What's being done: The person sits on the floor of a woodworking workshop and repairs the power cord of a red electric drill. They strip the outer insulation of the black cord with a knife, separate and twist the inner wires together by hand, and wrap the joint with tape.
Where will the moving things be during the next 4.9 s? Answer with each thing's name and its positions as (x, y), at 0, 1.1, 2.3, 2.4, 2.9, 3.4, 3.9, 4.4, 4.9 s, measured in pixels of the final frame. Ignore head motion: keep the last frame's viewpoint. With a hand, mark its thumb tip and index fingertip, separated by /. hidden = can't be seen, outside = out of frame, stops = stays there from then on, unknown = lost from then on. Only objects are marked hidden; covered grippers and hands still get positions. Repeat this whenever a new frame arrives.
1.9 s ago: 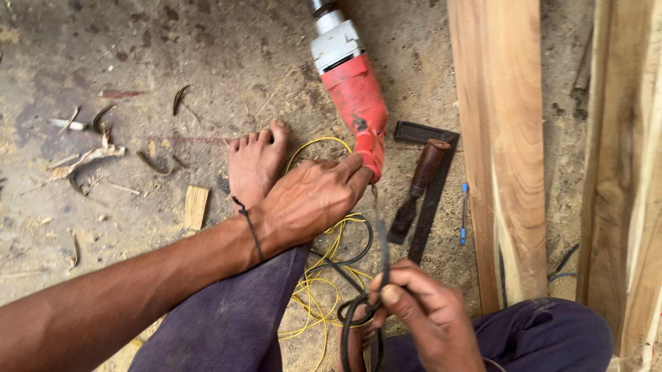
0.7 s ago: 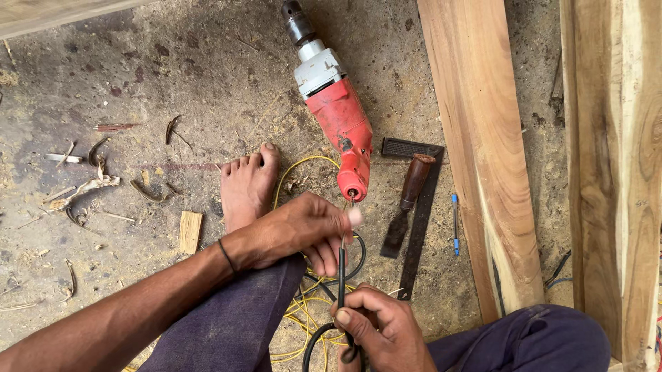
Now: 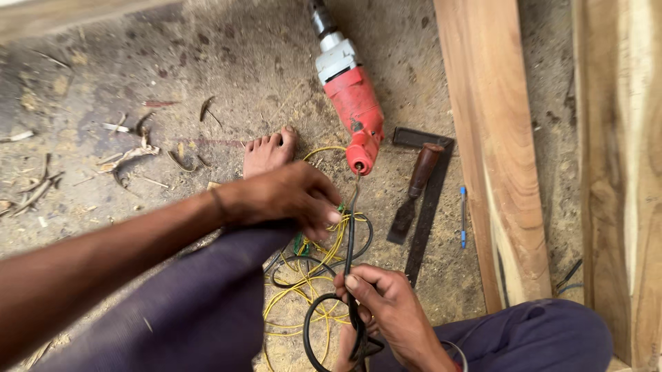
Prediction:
red electric drill: (351, 97) (351, 97) (351, 97) (351, 97) (351, 97) (353, 95) (356, 123) (348, 127) (352, 131)
black power cord: (351, 305) (345, 265) (357, 271) (357, 270) (365, 266) (363, 265) (339, 298) (330, 307) (343, 308)
left hand: (340, 217)/(343, 210) (345, 192)/(343, 205) (348, 181)/(352, 190) (347, 181)/(352, 189) (351, 184)/(357, 192) (375, 168)/(378, 175) (357, 203)/(364, 211) (336, 196)/(343, 205) (344, 209)/(351, 213)
right hand: (351, 280)/(338, 289) (338, 233)/(337, 244) (351, 232)/(347, 243) (351, 232)/(348, 243) (363, 229)/(347, 241) (385, 226)/(380, 225) (371, 261)/(367, 266) (356, 264)/(353, 269) (361, 261)/(361, 260)

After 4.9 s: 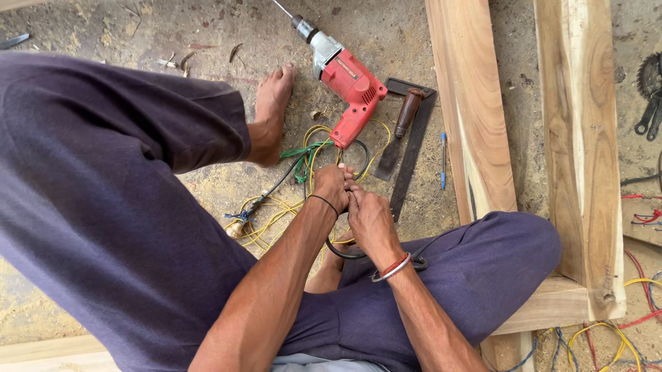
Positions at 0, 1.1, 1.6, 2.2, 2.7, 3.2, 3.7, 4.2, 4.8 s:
black power cord: (334, 246) (341, 250) (344, 253) (346, 254) (347, 253) (347, 253) (341, 241) (357, 229) (367, 224)
left hand: (344, 166)/(349, 167) (344, 168)/(348, 171) (347, 167)/(351, 168) (348, 163)/(354, 163) (350, 161)/(355, 162) (351, 160)/(355, 159) (355, 163)/(359, 158) (365, 162)/(365, 148) (364, 158)/(363, 153)
right hand: (351, 194)/(351, 197) (351, 198)/(352, 204) (357, 200)/(356, 212) (357, 197)/(363, 212) (359, 196)/(364, 213) (361, 197)/(362, 213) (360, 201)/(358, 217) (359, 192)/(348, 202) (365, 190)/(357, 198)

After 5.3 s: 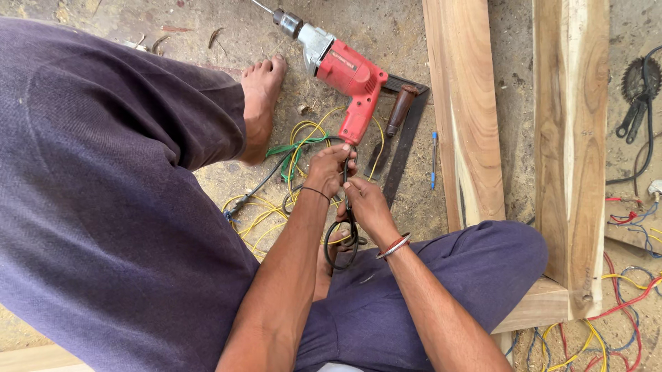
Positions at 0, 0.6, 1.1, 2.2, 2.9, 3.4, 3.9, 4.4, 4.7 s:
red electric drill: (344, 68) (347, 55) (339, 49) (345, 51) stops
black power cord: (349, 220) (363, 197) (358, 202) (367, 223) (375, 228) (374, 226) (371, 226) stops
left hand: (351, 142)/(354, 141) (364, 114)/(371, 115) (357, 106)/(364, 105) (364, 122)/(370, 125) (373, 115)/(377, 117) (373, 112)/(378, 113) (372, 105)/(376, 111) stops
right hand: (346, 184)/(341, 194) (364, 160)/(354, 158) (353, 155)/(343, 168) (368, 161)/(369, 177) (373, 161)/(375, 176) (372, 160)/(371, 175) stops

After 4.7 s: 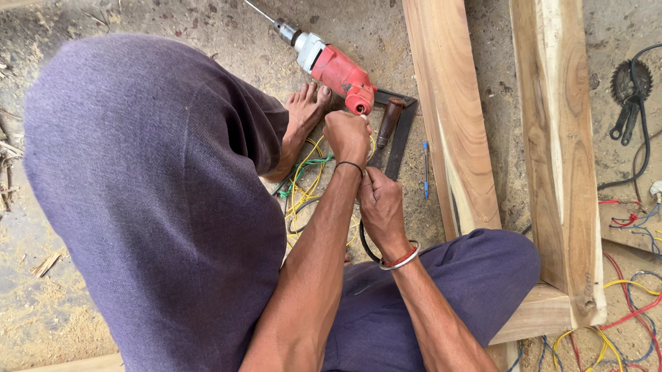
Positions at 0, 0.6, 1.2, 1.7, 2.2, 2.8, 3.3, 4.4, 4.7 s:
red electric drill: (337, 70) (336, 70) (336, 70) (336, 72) (334, 72) (346, 102) stops
black power cord: (363, 234) (365, 226) (362, 231) (362, 231) (375, 216) (414, 223) (419, 212) stops
left hand: (361, 117)/(365, 124) (367, 113)/(372, 115) (362, 115)/(368, 117) (365, 104)/(371, 110) (353, 109)/(363, 86) (364, 153)/(379, 122) (393, 142)/(396, 135) (389, 135)/(393, 127) (394, 135)/(395, 127)
right hand: (362, 172)/(361, 186) (369, 165)/(357, 177) (361, 167)/(355, 183) (360, 161)/(354, 176) (380, 151)/(368, 163) (422, 155)/(407, 168) (420, 137)/(408, 154) (409, 136)/(401, 150) (413, 140)/(403, 154)

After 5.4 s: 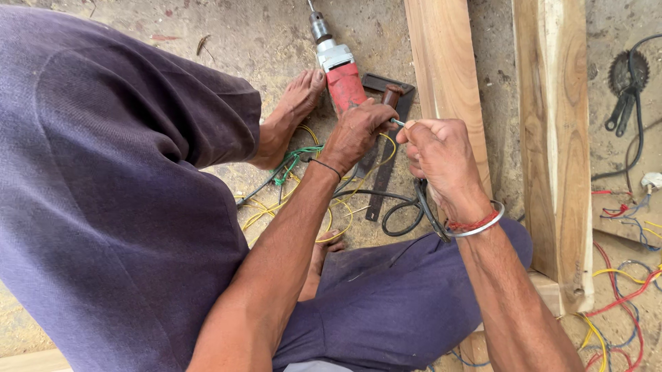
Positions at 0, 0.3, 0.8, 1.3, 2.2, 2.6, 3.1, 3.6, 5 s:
black power cord: (418, 203) (409, 214) (375, 269) (381, 285) (365, 198) (365, 200) (378, 251) (371, 193) (371, 191)
left hand: (391, 126)/(393, 119) (374, 123)/(373, 116) (364, 155)/(372, 161) (364, 177)/(368, 170) (367, 182)/(369, 172) (366, 180)/(371, 172) (369, 153)/(376, 156) (367, 158)/(368, 155) (371, 162)/(372, 156)
right hand: (412, 131)/(402, 146) (401, 146)/(390, 162) (368, 179)/(367, 191) (366, 192)/(367, 208) (362, 199)/(364, 202) (362, 203)/(366, 212) (376, 184)/(370, 199) (372, 190)/(372, 207) (371, 196)/(371, 205)

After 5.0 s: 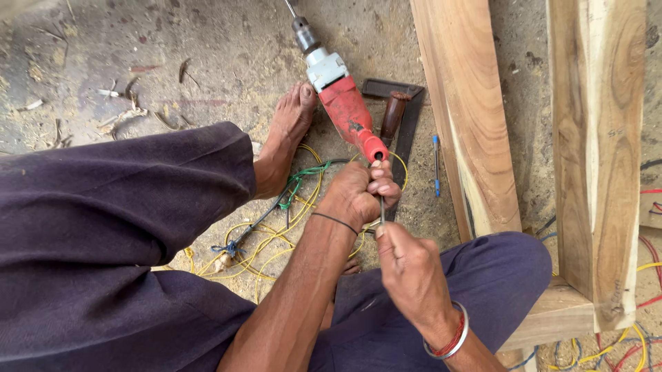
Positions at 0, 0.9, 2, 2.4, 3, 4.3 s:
black power cord: (382, 210) (416, 201) (429, 220) (428, 246) (428, 255) (423, 247)
left hand: (381, 168)/(382, 164) (383, 144)/(384, 142) (393, 144)/(401, 135) (392, 153)/(398, 151) (395, 158)/(401, 152) (397, 152)/(403, 145)
right hand: (380, 230)/(380, 237) (418, 131)/(417, 143) (409, 137)/(403, 159) (419, 170)/(407, 185) (419, 179)/(406, 195) (410, 172)/(404, 187)

